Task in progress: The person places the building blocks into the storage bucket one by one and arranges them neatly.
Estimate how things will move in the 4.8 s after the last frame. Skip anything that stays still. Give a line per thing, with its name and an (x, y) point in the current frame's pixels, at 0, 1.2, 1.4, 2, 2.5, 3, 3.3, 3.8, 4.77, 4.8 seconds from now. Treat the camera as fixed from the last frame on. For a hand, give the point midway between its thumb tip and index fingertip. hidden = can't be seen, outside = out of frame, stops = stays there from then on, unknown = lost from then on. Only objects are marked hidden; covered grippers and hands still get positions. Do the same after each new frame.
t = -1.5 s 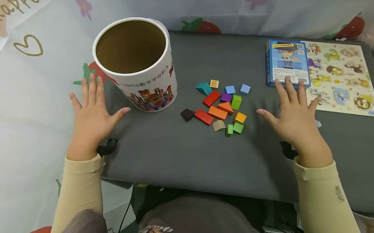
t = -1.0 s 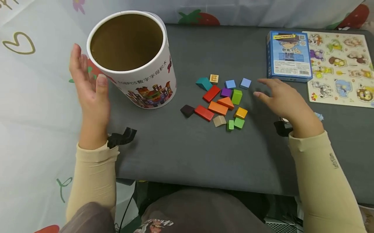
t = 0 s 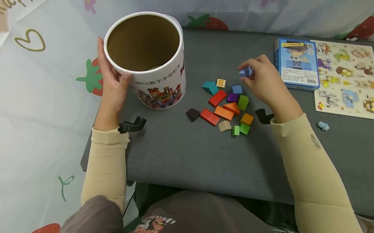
light blue cube block: (247, 72) (160, 51) (162, 54) (162, 55) hidden hidden hidden hidden hidden hidden
lime green triangular block: (243, 102) (243, 102) (243, 102) (243, 102) (243, 102) (243, 102) (244, 102) (249, 92) (159, 33) (156, 35)
left hand: (116, 60) (131, 68) (130, 68) (130, 68) (130, 68) (134, 69) (135, 69) (134, 69) (131, 68) (131, 67)
right hand: (234, 78) (159, 57) (158, 58) (159, 58) (179, 51) (237, 95) (237, 105) (241, 96) (151, 40) (148, 41)

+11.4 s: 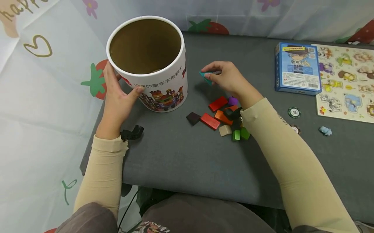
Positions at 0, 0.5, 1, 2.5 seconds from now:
teal triangular block: (206, 78) (194, 30) (146, 40) hidden
right hand: (200, 77) (189, 37) (144, 48) (131, 47)

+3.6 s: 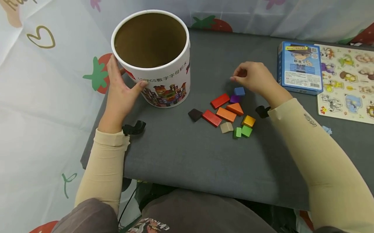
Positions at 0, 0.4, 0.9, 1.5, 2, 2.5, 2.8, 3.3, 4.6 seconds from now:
light blue cube block: (240, 92) (239, 91) (240, 91) (228, 62) (205, 35) (168, 36) (155, 41) (148, 43) hidden
right hand: (227, 81) (231, 94) (231, 95) (217, 69) (196, 42) (162, 45) (151, 49) (145, 53) (159, 44)

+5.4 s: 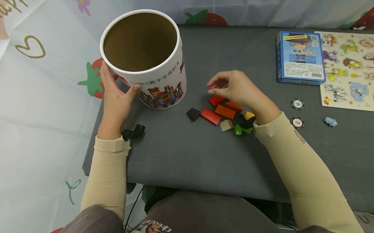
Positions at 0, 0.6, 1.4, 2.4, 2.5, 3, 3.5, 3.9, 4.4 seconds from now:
orange triangular block: (234, 106) (231, 105) (234, 101) (207, 67) (203, 64) (173, 41) (143, 40) (135, 42) (132, 49)
right hand: (205, 92) (222, 112) (224, 100) (198, 65) (195, 62) (167, 45) (140, 49) (135, 51) (135, 60)

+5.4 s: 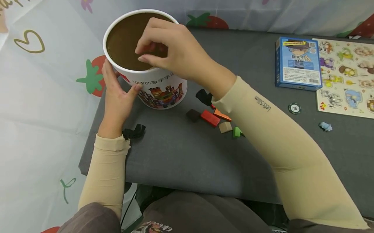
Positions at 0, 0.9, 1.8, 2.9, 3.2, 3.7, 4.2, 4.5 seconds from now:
dark brown triangular block: (193, 115) (191, 113) (190, 106) (176, 79) (167, 63) (149, 41) (143, 40) (138, 42)
right hand: (141, 63) (184, 116) (182, 107) (168, 80) (160, 65) (145, 45) (140, 47) (136, 50)

